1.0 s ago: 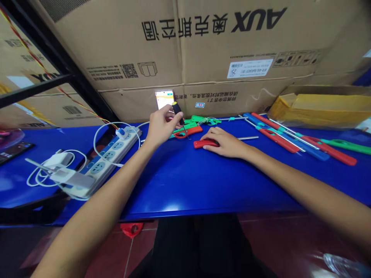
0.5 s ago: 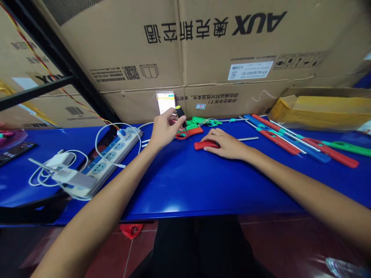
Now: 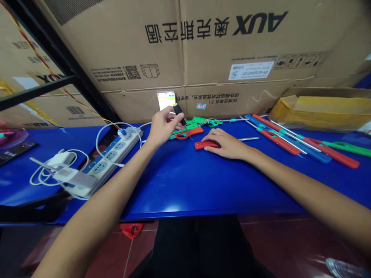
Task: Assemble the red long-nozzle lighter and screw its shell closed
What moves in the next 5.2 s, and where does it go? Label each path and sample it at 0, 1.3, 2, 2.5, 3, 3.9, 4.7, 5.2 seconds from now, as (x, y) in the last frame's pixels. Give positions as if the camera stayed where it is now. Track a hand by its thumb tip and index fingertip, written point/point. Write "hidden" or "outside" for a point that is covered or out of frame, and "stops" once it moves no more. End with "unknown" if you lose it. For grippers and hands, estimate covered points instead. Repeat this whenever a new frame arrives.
black and yellow screwdriver: (181, 119) (190, 122) (190, 121) (190, 122) (190, 121) (194, 127) (185, 122) (188, 135)
left hand: (187, 114)/(173, 119) (197, 119)/(185, 124) (198, 119)/(182, 125) (197, 120)/(186, 124) (196, 120)/(184, 124) (198, 127)/(199, 122) (188, 118)/(177, 116) (189, 140)/(182, 131)

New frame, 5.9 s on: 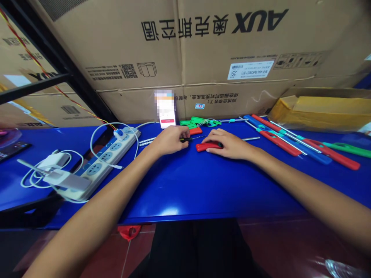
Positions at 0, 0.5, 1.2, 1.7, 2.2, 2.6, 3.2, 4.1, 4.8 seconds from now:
black and yellow screwdriver: (188, 140) (189, 140) (188, 140) (187, 136) (186, 134) (190, 139) (193, 144) (185, 133) (167, 117)
left hand: (187, 143)/(189, 139) (187, 143)/(191, 141) (186, 143)/(189, 143) (186, 139)/(188, 138) (184, 137)/(187, 136) (187, 143)/(192, 140) (190, 148)/(195, 146) (185, 138)/(191, 135) (166, 118)/(171, 121)
right hand: (206, 151)/(201, 146) (206, 150)/(201, 146) (207, 151)/(201, 146) (206, 151)/(201, 145) (207, 150)/(202, 145) (212, 155)/(204, 149) (217, 157)/(210, 153) (216, 157)/(209, 153) (213, 155)/(207, 150)

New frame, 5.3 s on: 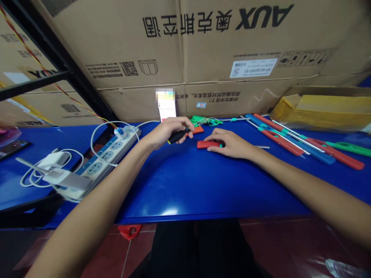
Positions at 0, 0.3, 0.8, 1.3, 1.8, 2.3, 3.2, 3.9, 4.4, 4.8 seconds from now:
black and yellow screwdriver: (181, 134) (186, 127) (184, 116) (189, 119) (189, 119) (190, 120) (186, 120) (194, 121) (191, 121) (190, 120)
left hand: (185, 130)/(193, 130) (188, 139)/(197, 117) (192, 118)/(188, 126) (196, 123)/(190, 130) (197, 123)/(189, 132) (198, 126)/(192, 133) (194, 124)/(191, 130) (203, 130)/(199, 121) (202, 131)/(195, 103) (199, 129)/(192, 103)

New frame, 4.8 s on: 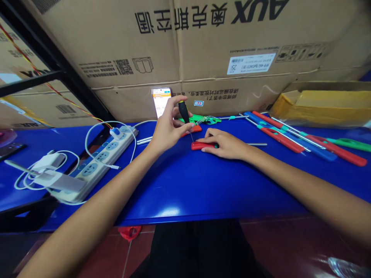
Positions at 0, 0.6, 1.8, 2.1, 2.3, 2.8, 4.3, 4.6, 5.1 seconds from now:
left hand: (196, 128)/(188, 100) (196, 130)/(192, 102) (191, 113)/(197, 104) (191, 112)/(196, 103) (192, 111)/(195, 103) (195, 114)/(197, 103) (194, 111)/(194, 106) (198, 112)/(197, 102) (195, 110)/(195, 103)

